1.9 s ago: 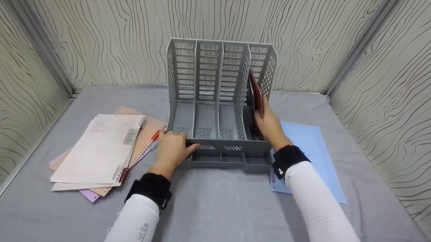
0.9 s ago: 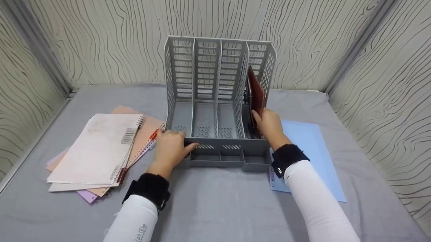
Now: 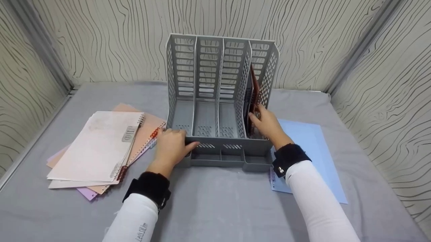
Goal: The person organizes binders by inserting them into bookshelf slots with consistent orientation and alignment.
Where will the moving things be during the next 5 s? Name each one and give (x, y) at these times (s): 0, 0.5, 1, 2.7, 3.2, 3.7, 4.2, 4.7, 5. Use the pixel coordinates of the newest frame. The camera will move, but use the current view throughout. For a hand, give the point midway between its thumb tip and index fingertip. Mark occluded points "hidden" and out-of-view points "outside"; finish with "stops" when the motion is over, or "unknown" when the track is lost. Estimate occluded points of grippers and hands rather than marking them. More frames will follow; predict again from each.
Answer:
white binder with clear rings: (98, 146) (98, 146) (98, 146) (98, 146) (98, 146) (98, 146) (97, 147) (89, 149) (80, 150)
right hand: (259, 114) (259, 113) (259, 113) (283, 147) unknown

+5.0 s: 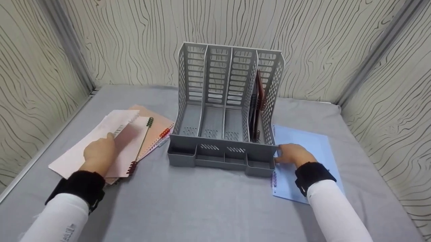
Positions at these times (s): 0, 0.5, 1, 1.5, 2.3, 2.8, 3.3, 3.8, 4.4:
white binder with clear rings: (96, 143) (103, 119) (117, 104) (142, 84) (213, 79) (236, 76) (244, 82) (245, 92) (245, 97)
left hand: (116, 149) (102, 133) (109, 120) (133, 114) (203, 110) (225, 103) (237, 106) (239, 111) (242, 117)

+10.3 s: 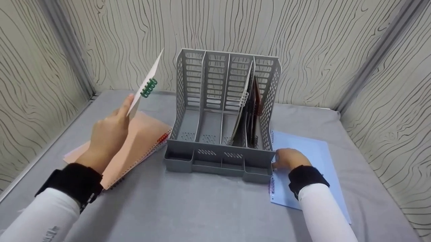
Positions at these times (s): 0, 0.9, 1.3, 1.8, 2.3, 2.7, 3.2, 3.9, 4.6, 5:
pale pink binder with green rings: (140, 95) (184, 83) (208, 84) (230, 84) (231, 86) (231, 90) (241, 99) (246, 100) stops
left hand: (136, 111) (171, 105) (197, 103) (222, 101) (227, 98) (232, 104) (239, 113) (245, 121) (244, 118) (245, 117)

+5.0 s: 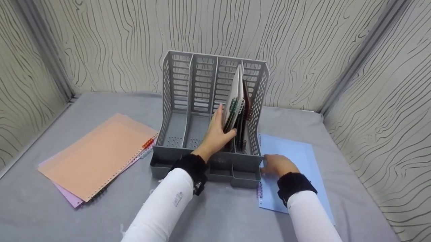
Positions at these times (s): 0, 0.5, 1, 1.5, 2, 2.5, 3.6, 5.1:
blue binder with purple rings: (300, 171) (300, 171) (300, 171) (300, 171) (300, 171) (300, 171) (298, 142) hidden
left hand: (233, 122) (191, 128) (136, 144) (151, 136) (173, 131) stops
right hand: (268, 170) (267, 172) (267, 173) (267, 173) (269, 168) (267, 165) (297, 145) unknown

